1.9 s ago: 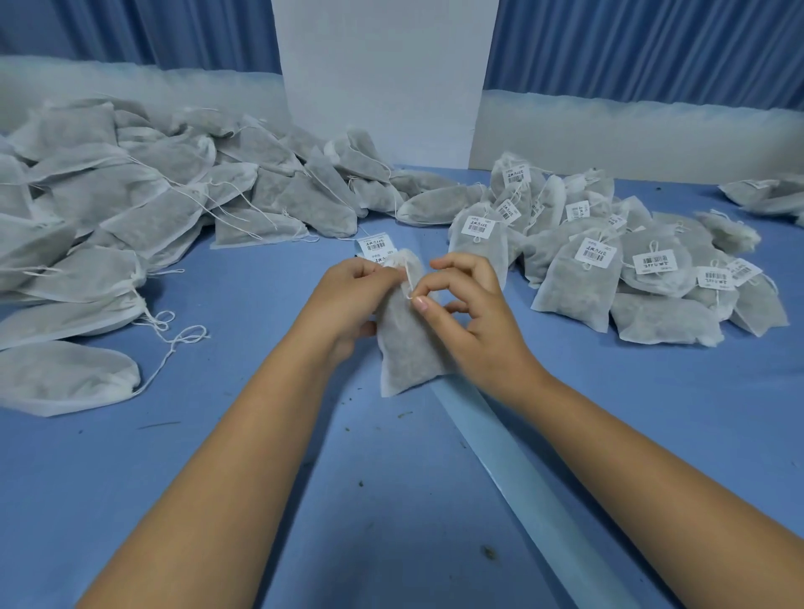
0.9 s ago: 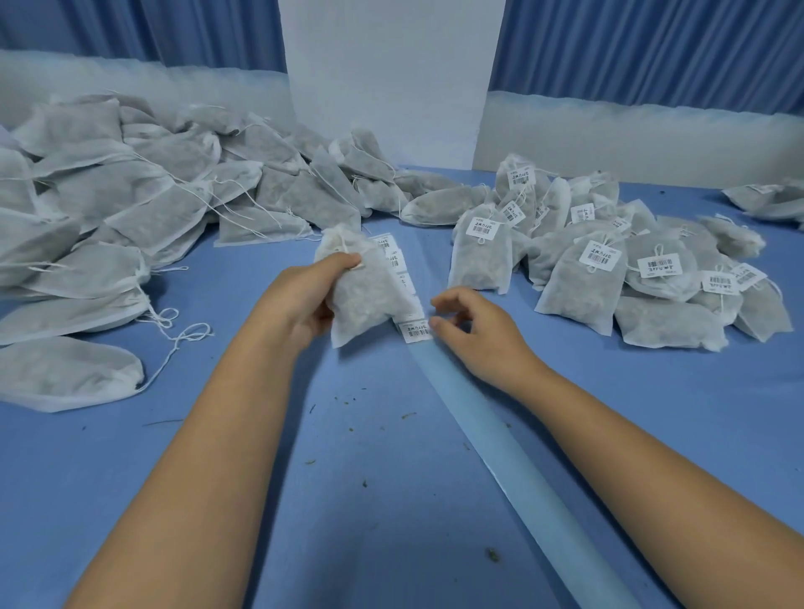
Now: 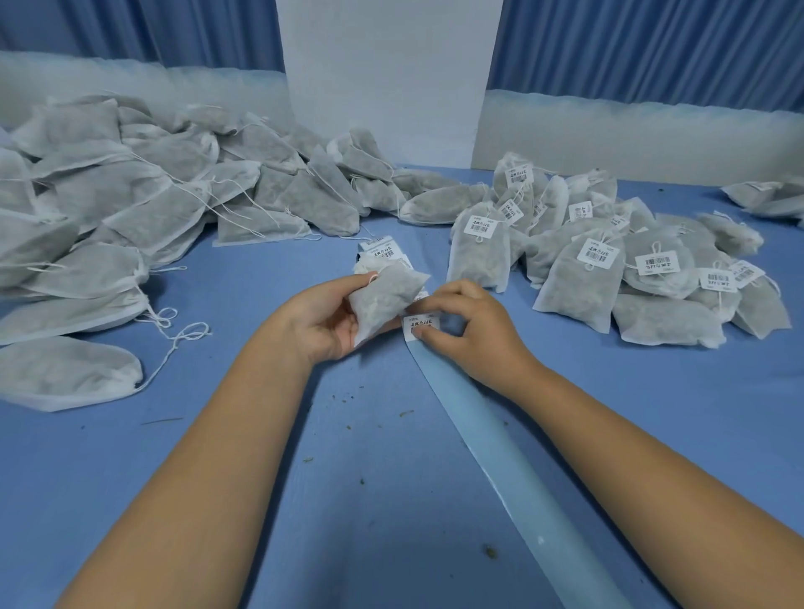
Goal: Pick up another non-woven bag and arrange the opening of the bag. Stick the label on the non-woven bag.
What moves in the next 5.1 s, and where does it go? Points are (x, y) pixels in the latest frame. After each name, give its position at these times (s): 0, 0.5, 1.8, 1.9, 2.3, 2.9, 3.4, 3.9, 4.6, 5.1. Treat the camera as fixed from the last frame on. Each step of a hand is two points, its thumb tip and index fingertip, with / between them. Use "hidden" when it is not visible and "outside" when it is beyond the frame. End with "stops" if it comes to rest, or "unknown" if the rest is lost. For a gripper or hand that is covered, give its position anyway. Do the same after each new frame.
white non-woven drawstring bag: (383, 298) (382, 303) (408, 346) (408, 347) (404, 342) (408, 346) (410, 351) (409, 342) (415, 332) (464, 256)
white barcode label: (421, 326) hidden hidden hidden (469, 249) (434, 307) (431, 307) (428, 301) (428, 293) (478, 228)
left hand: (381, 283)/(393, 291) (378, 284)/(378, 291) (430, 328)/(425, 324) (439, 328)/(431, 324) (422, 309)/(399, 324) (423, 313)/(407, 322) (432, 309)/(423, 324) (422, 268)/(427, 303) (417, 272)/(418, 306) (363, 251)/(360, 269)
right hand: (415, 328)/(406, 310) (433, 305)/(428, 301) (440, 285)/(459, 243) (438, 288)/(458, 242) (460, 262)/(467, 241) (432, 295)/(427, 291) (426, 300)/(427, 280) (427, 292)/(428, 293) (434, 288)/(425, 286) (485, 267)/(465, 249)

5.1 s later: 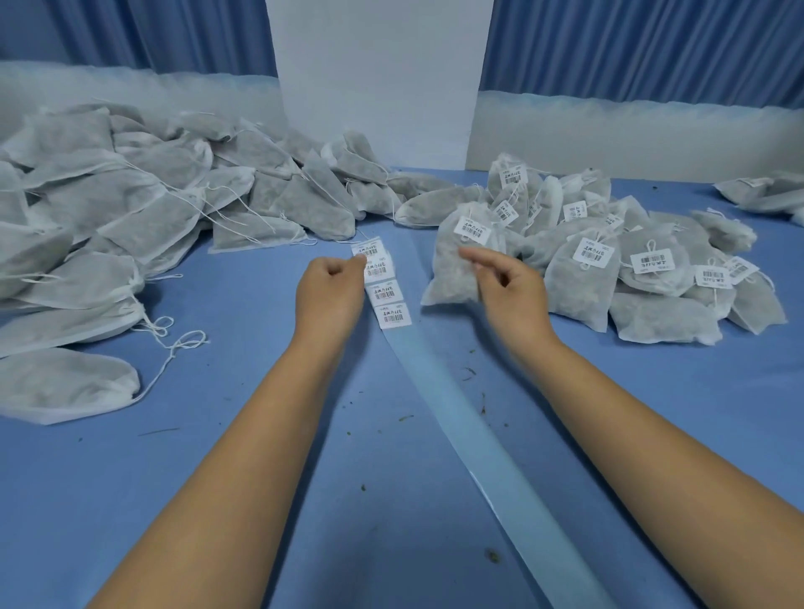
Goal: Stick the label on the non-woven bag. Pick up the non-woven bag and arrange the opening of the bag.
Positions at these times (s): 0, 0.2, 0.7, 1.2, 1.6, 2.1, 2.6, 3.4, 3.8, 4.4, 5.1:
white non-woven drawstring bag: (459, 257) (439, 255) (487, 239) stops
white non-woven drawstring bag: (436, 207) (436, 207) (436, 207) (436, 207) (426, 194) (367, 191) (330, 252) (343, 284) (355, 322) (328, 332) (331, 346)
white barcode label: (472, 230) (442, 235) (495, 221) stops
left hand: (357, 254)/(355, 272) (359, 276)/(357, 289) (356, 288)/(356, 288) (324, 280)/(335, 289) (323, 276)/(333, 283) (329, 262)/(327, 267) (382, 272)/(373, 232) (345, 295)/(354, 275) (399, 305)/(401, 312) (390, 264)/(402, 258) (392, 300)/(400, 316)
right hand: (480, 268)/(460, 250) (441, 274)/(434, 252) (488, 255)/(492, 239) (411, 236)/(408, 229) (412, 227)/(411, 217) (392, 174)/(384, 158) (385, 251)/(370, 235) (401, 277)/(404, 284) (408, 286)/(412, 292) (396, 300)/(396, 315) (413, 290)/(411, 277)

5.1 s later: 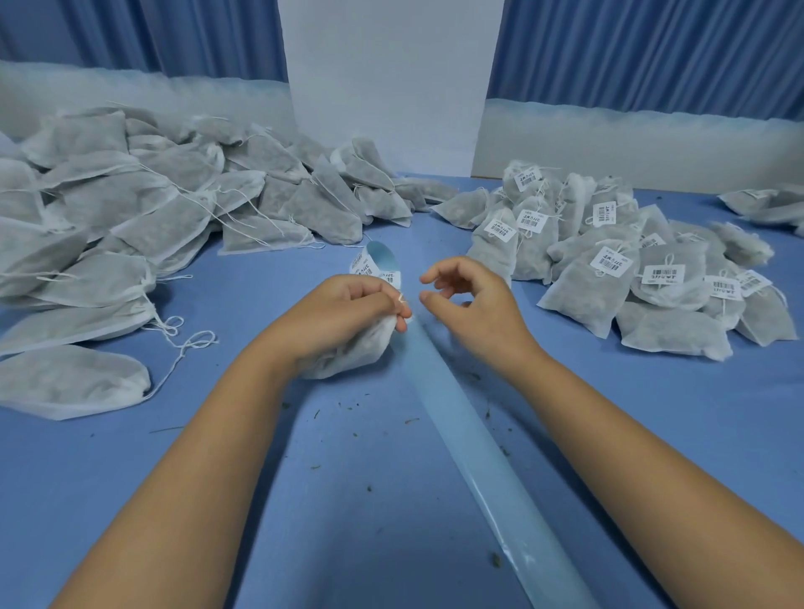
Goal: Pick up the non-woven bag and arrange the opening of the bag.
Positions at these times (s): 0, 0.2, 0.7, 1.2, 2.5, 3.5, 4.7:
left hand: (402, 305)/(411, 321) (401, 300)/(409, 318) (409, 302)/(414, 312) (396, 305)/(399, 318) (397, 307)/(400, 314) (395, 298)/(402, 320) (422, 330)/(403, 314)
right hand: (423, 296)/(421, 283) (410, 312)/(403, 308) (414, 313)/(412, 314) (411, 315)/(429, 303) (404, 315)/(401, 326) (412, 318)/(409, 310) (409, 302)/(403, 297)

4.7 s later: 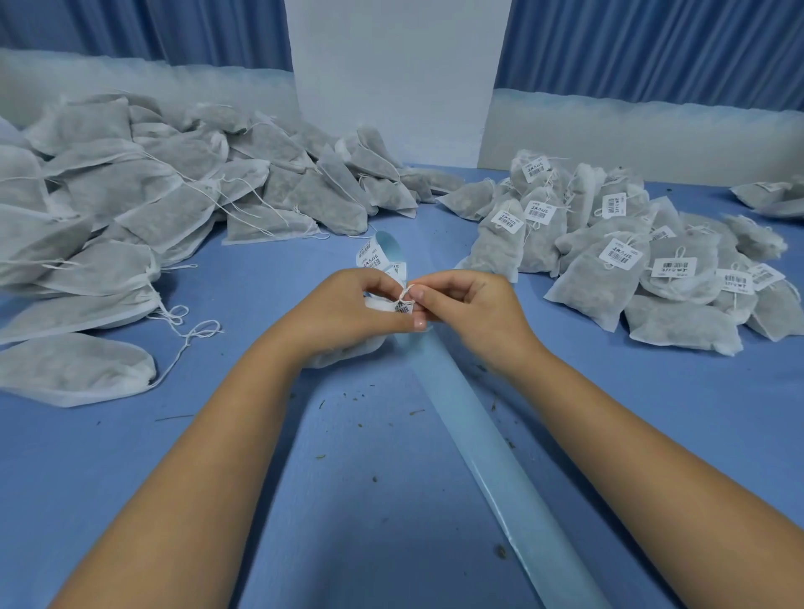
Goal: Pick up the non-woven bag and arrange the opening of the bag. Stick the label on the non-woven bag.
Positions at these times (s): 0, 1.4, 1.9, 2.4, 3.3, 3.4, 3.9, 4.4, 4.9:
white non-woven drawstring bag: (356, 344) (363, 348) (374, 345) (393, 311) (356, 308) (347, 308) stops
left hand: (428, 322)/(408, 306) (428, 322)/(412, 295) (387, 302)/(377, 310) (385, 262)/(385, 277) (370, 268)/(382, 285) (370, 269)/(384, 282) (369, 274)/(383, 282) (368, 285)/(384, 288) (369, 284)/(382, 287)
right hand: (414, 293)/(408, 288) (462, 252)/(456, 255) (453, 255)/(450, 256) (403, 298)/(396, 291) (414, 311)/(409, 294) (417, 310)/(407, 285) (421, 300)/(407, 282) (422, 304)/(412, 296) (412, 311)/(410, 308)

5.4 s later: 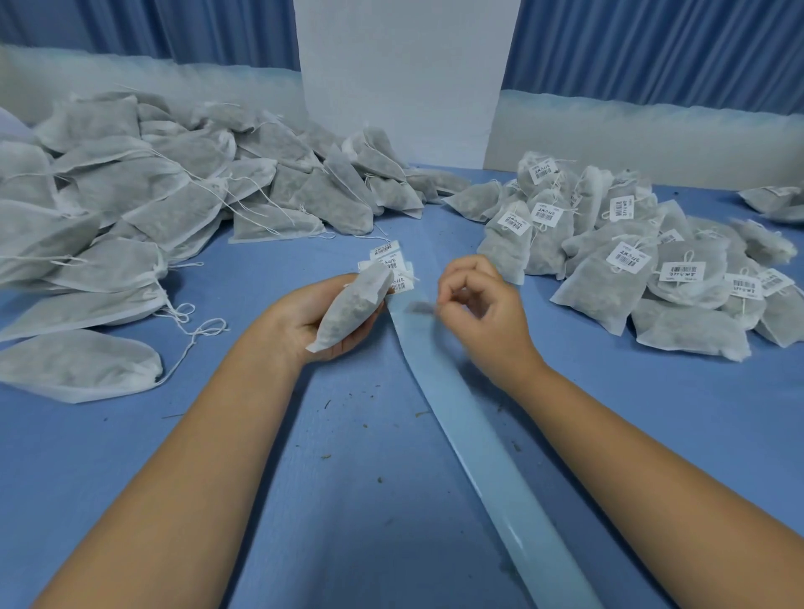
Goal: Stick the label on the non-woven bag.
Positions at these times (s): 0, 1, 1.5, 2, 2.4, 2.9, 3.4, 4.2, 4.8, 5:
white non-woven drawstring bag: (353, 305) (409, 341) (408, 337) (394, 323) (402, 334) (407, 331) (413, 324) (459, 245) (462, 225) (462, 225)
left hand: (379, 282)/(387, 287) (429, 330)/(421, 330) (424, 306)/(412, 322) (405, 290)/(385, 312) (422, 307)/(420, 309) (412, 275)/(417, 293) (409, 263)/(414, 292) (326, 255)/(345, 265) (330, 263)/(339, 264) (305, 221)/(295, 211)
right hand: (439, 305)/(438, 307) (441, 270)/(451, 241) (446, 267)/(453, 239) (431, 271)/(430, 275) (424, 288)/(438, 285) (424, 283)/(432, 264) (426, 287)/(427, 266) (453, 247)/(462, 234) (398, 218)/(401, 215) (345, 213)/(360, 189)

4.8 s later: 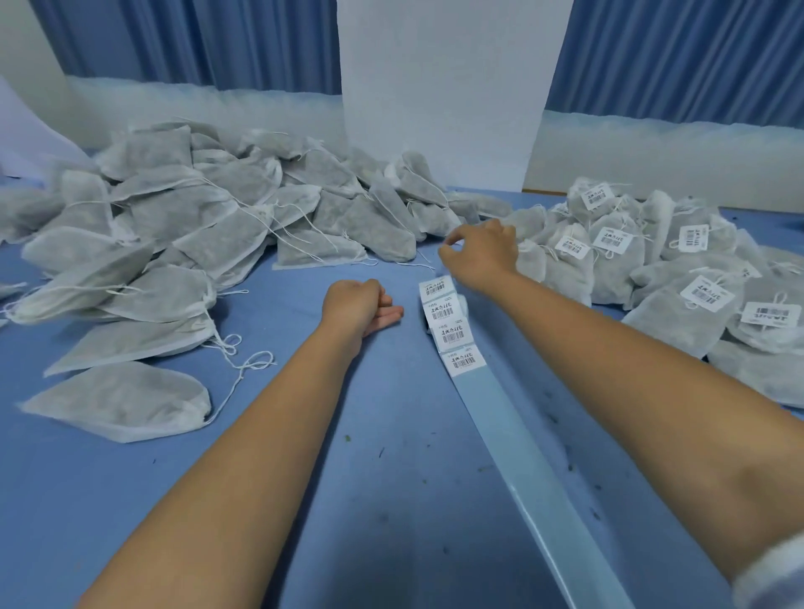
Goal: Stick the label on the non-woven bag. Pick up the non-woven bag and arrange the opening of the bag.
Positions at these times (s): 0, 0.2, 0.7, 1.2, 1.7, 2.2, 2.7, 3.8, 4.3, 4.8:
white non-woven drawstring bag: hidden hidden (326, 168) (315, 203) (318, 247) (391, 233) (360, 215) (441, 354) (438, 381) (454, 382)
bunch of white non-woven bags: (352, 222) (352, 222) (328, 221) (317, 260) (309, 303) (332, 300) stops
left hand: (374, 291)/(384, 293) (350, 248)/(339, 237) (336, 238)/(300, 206) (329, 278)/(306, 250) (311, 316)/(279, 292) (352, 253)/(340, 225) (384, 223)/(361, 237) (468, 351)/(464, 355) (495, 354)/(516, 348) (476, 346)/(491, 376)
right hand: (444, 245)/(446, 241) (389, 239)/(403, 215) (345, 239)/(354, 192) (336, 282)/(325, 246) (330, 318)/(323, 252) (381, 176)/(373, 168) (399, 262)/(387, 270) (488, 342)/(481, 357) (501, 324)/(499, 318) (498, 334)/(495, 334)

